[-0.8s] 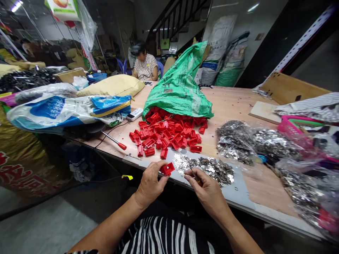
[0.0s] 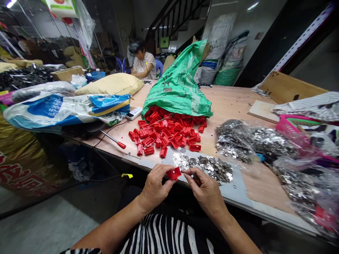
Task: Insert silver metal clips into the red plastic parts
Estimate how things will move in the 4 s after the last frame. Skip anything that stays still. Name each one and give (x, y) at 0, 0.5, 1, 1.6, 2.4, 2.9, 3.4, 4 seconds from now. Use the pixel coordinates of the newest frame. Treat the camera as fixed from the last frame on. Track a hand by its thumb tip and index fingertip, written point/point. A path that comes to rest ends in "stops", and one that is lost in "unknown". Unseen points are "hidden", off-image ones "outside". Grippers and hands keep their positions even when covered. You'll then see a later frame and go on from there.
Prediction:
red plastic part: (174, 174) (173, 173) (173, 172) (174, 182) (177, 187) (179, 191) (186, 192) (184, 194)
small yellow-handled screwdriver: (195, 178) (199, 181) (198, 181) hidden hidden (196, 185) (203, 192) (199, 196)
silver metal clip: (182, 172) (185, 174) (185, 176) (181, 177) (182, 181) hidden hidden hidden
left hand: (174, 178)/(177, 169) (171, 178)/(176, 168) (174, 175)/(173, 162) (173, 176)/(180, 169) (175, 178)/(184, 175) (179, 184)/(183, 179) (193, 199)/(193, 185) (190, 203)/(193, 191)
right hand: (187, 174)/(185, 175) (190, 175)/(187, 176) (189, 176)/(187, 178) (186, 178)/(183, 180) (187, 181)/(181, 184) (184, 184)/(189, 186) (192, 189)/(196, 192) (190, 193)/(187, 187)

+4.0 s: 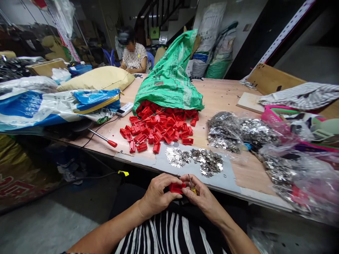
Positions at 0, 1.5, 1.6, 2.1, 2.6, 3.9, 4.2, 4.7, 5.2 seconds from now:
red plastic part: (177, 188) (165, 173) (165, 173) (165, 171) (166, 171) (175, 170) (171, 168) (168, 166) (168, 166)
small yellow-handled screwdriver: (192, 188) (184, 167) (183, 168) (188, 166) (196, 166) (189, 177) (185, 169) (179, 172) (178, 172)
silver metal clip: hidden hidden hidden (182, 164) (187, 162) (179, 177) hidden hidden hidden
left hand: (183, 195)/(186, 184) (170, 177)/(168, 167) (170, 177)/(168, 167) (169, 175)/(167, 163) (169, 173)/(167, 160) (177, 173)/(177, 160) (177, 174)/(175, 162) (172, 171)/(174, 159) (172, 171)/(174, 161)
right hand: (183, 186)/(180, 180) (179, 166)/(181, 169) (178, 166)/(180, 168) (184, 166)/(183, 167) (190, 163)/(187, 162) (181, 177)/(182, 178) (187, 172)/(180, 168) (180, 172)/(175, 171) (179, 172)/(174, 173)

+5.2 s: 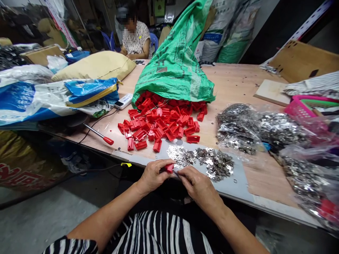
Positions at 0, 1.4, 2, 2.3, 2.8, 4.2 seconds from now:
red plastic part: (169, 168) (174, 180) (177, 187) (172, 189) hidden hidden
red plastic part: (157, 145) (157, 145) (157, 145) (157, 145) (157, 145) (164, 153)
left hand: (174, 174)/(176, 162) (170, 171)/(175, 173) (174, 178)/(173, 181) (173, 182)/(171, 184) (172, 184)/(171, 181) (163, 156)/(159, 156)
right hand: (182, 175)/(176, 175) (183, 184)/(176, 173) (185, 183)/(178, 184) (197, 172)/(193, 170) (195, 163)/(194, 164) (201, 165)/(202, 167)

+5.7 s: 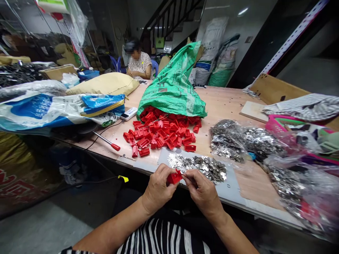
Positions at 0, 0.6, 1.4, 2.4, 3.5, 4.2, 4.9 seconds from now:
red plastic part: (175, 178) (175, 181) (180, 198) (165, 176) (168, 175) (174, 174) (175, 176)
small yellow-handled screwdriver: (192, 181) (193, 183) (195, 195) (190, 173) hidden (193, 178) (195, 183)
silver metal clip: hidden hidden hidden hidden hidden (182, 173) (183, 180)
left hand: (176, 179)/(177, 174) (177, 182)/(179, 176) (187, 206)/(187, 194) (169, 181)/(166, 172) (171, 177)/(169, 166) (175, 174)/(173, 162) (177, 178)/(177, 165)
right hand: (185, 177)/(184, 178) (185, 177)/(182, 180) (186, 194)/(186, 192) (184, 172)/(183, 172) (186, 168)/(184, 170) (185, 176)/(183, 175) (185, 183)/(182, 176)

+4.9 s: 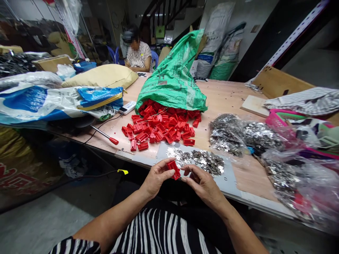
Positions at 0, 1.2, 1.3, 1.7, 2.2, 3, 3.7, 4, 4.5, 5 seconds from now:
red plastic part: (173, 169) (169, 169) (169, 167) (167, 168) (170, 175) (172, 185) hidden hidden hidden hidden
red plastic part: (153, 138) (153, 138) (153, 138) (153, 138) (153, 138) (153, 138) (153, 138) (153, 138) (154, 142) (157, 147)
small yellow-handled screwdriver: (193, 176) (177, 175) (176, 174) (182, 172) hidden hidden hidden hidden hidden hidden
left hand: (175, 172)/(176, 159) (173, 174)/(176, 163) (173, 173)/(176, 163) (172, 174)/(173, 165) (169, 168)/(168, 172) (172, 179)/(170, 181) (171, 182)/(170, 180) (161, 159)/(163, 155) (151, 141)/(155, 135) (159, 146)/(154, 144)
right hand: (184, 176)/(180, 169) (179, 174)/(173, 175) (178, 174)/(173, 175) (183, 174)/(178, 171) (178, 180)/(172, 167) (187, 176)/(181, 177) (197, 162)/(201, 164) (201, 162)/(201, 165) (202, 166)/(199, 165) (198, 165)/(197, 166)

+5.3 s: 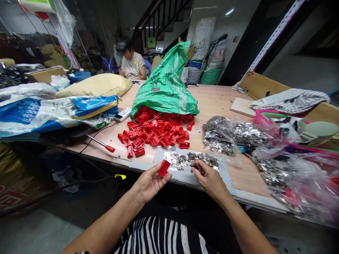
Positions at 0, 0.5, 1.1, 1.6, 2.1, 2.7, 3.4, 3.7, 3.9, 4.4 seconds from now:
red plastic part: (164, 168) (169, 172) (171, 177) (170, 180) (173, 182) (177, 192) (171, 182) (166, 179) stops
small yellow-handled screwdriver: (200, 169) (196, 172) (192, 182) (189, 183) (193, 181) (192, 192) (194, 182) (188, 169) (187, 168) (187, 179)
silver metal clip: (191, 168) (182, 173) (180, 179) (177, 178) hidden hidden hidden hidden hidden hidden
left hand: (162, 163)/(163, 163) (164, 164)/(170, 169) (177, 183)/(170, 171) (176, 185)/(175, 172) (178, 187)/(176, 175) (183, 199)/(184, 186) (175, 188)/(171, 177) (171, 182)/(168, 173) (170, 182)/(167, 172) (171, 183)/(171, 169)
right hand: (192, 167)/(191, 167) (184, 171)/(183, 172) (183, 179)/(181, 180) (179, 179)/(176, 183) (181, 177)/(184, 180) (182, 189)/(182, 188) (183, 178)/(180, 177) (185, 169)/(184, 169) (184, 168)/(185, 170) (173, 178)/(176, 179)

